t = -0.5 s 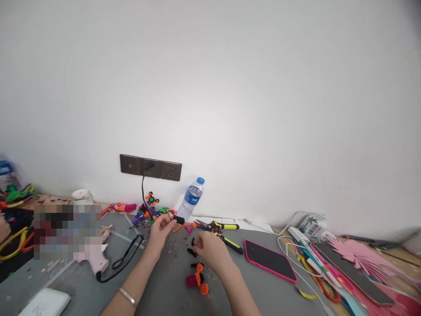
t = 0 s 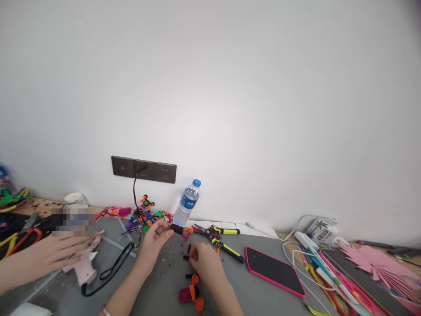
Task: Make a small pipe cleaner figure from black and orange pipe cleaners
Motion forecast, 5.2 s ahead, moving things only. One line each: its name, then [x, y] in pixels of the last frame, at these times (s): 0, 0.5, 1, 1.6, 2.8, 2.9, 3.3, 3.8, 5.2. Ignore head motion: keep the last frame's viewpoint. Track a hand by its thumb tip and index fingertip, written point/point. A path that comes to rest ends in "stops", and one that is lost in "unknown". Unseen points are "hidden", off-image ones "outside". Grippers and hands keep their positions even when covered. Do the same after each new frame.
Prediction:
black coiled pipe cleaner body: [177, 228] [179, 231] [184, 238] stops
short black pipe cleaner piece: [189, 249] [197, 238] [195, 232] [187, 242] stops
left hand: [172, 229]/[166, 229] [175, 232]/[169, 230] [182, 240]/[174, 238] [184, 243]/[172, 245] [183, 242]/[178, 239] [183, 242]/[177, 239] [182, 239]/[177, 242] [181, 237]/[176, 234] [181, 237]/[178, 240]
right hand: [197, 260]/[190, 258] [200, 242]/[199, 245] [197, 235]/[197, 239] [193, 243]/[190, 246] [194, 242]/[190, 244] [194, 243]/[190, 244] [193, 241]/[189, 243] [193, 239]/[192, 240] [191, 241]/[188, 238]

